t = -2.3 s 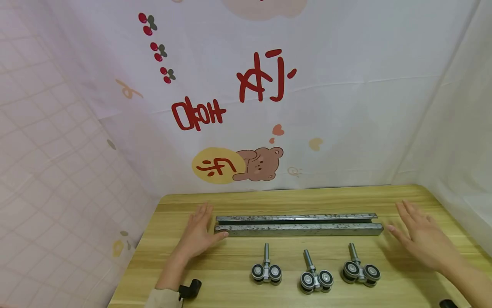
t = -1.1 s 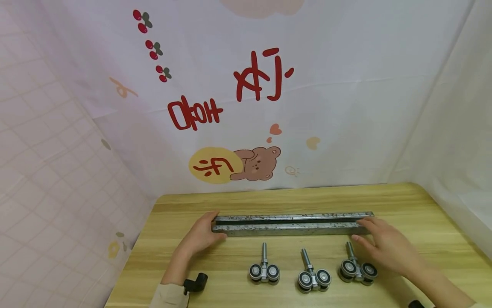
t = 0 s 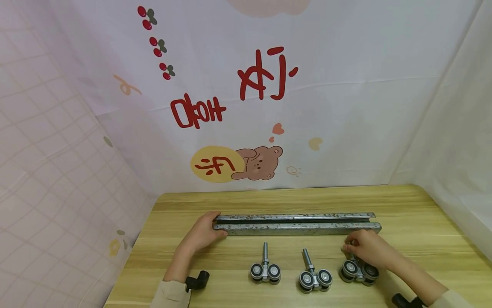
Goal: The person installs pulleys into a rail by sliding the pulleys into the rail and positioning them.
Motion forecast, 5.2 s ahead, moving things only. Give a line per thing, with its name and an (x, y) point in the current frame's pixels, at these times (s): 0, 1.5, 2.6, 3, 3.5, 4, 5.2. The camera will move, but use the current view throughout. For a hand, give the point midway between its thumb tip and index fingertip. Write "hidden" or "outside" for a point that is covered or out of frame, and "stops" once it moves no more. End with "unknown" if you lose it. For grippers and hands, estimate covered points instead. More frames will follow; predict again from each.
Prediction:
metal four-wheel pulley with bolt: (358, 269) (361, 271) (357, 257) (361, 253) (369, 251) (377, 249) (395, 239)
right hand: (345, 249) (354, 248) (361, 245) (368, 244) (379, 242) (387, 240) (408, 229)

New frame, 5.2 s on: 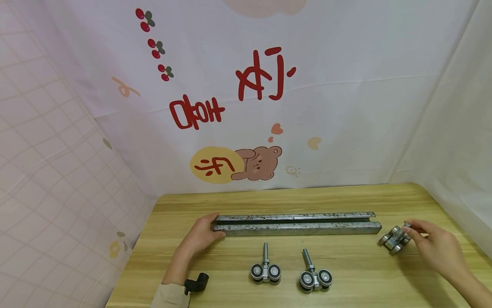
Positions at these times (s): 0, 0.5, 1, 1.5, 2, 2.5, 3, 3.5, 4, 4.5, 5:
metal four-wheel pulley with bolt: (395, 239) (400, 234) (400, 228) (397, 223) (394, 221) (390, 221) (388, 221) (385, 221) (380, 220) (374, 219) (366, 219)
right hand: (408, 228) (412, 222) (413, 216) (409, 212) (405, 210) (402, 209) (397, 210) (394, 210) (387, 211) (381, 212) (373, 212)

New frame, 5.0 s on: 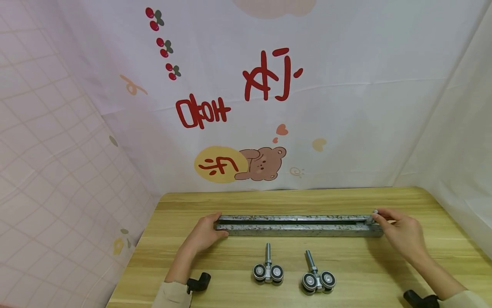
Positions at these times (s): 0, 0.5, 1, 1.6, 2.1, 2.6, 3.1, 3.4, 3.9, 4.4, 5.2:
metal four-wheel pulley with bolt: (370, 222) (364, 221) (357, 221) (350, 221) (345, 221) (338, 221) (334, 220) (329, 221) (324, 221) (319, 221) (311, 221)
right hand: (377, 215) (371, 215) (365, 216) (358, 216) (351, 216) (344, 215) (339, 215) (335, 215) (329, 214) (323, 215) (314, 215)

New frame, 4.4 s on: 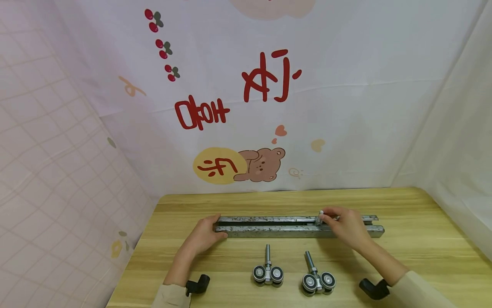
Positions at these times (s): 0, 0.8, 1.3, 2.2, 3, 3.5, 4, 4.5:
metal four-wheel pulley with bolt: (318, 222) (310, 221) (310, 221) (303, 221) (297, 221) (291, 221) (285, 221) (280, 221)
right hand: (322, 215) (314, 216) (314, 216) (306, 216) (299, 217) (293, 217) (287, 218) (282, 218)

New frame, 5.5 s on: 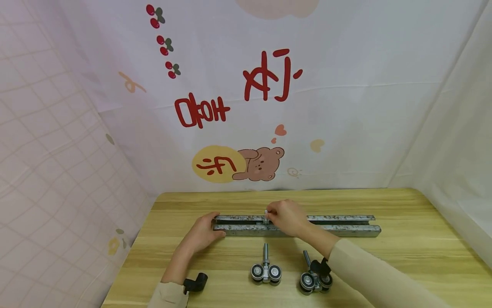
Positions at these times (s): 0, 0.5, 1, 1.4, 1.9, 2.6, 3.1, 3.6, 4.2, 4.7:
metal four-wheel pulley with bolt: (266, 220) (259, 220) (252, 220) (248, 221) stops
right hand: (266, 217) (259, 216) (251, 217) (246, 216) (244, 218) (258, 213) (275, 230) (293, 253) (300, 260) (301, 259)

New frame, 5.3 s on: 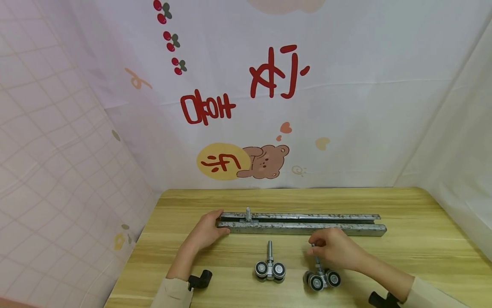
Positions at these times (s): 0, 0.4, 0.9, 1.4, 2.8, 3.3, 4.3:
metal four-wheel pulley with bolt: (321, 275) (323, 274) (322, 267) (330, 264) (361, 254) (371, 253) (394, 244)
right hand: (308, 251) (314, 254) (324, 261) (336, 258) (370, 247) (381, 244) (406, 234)

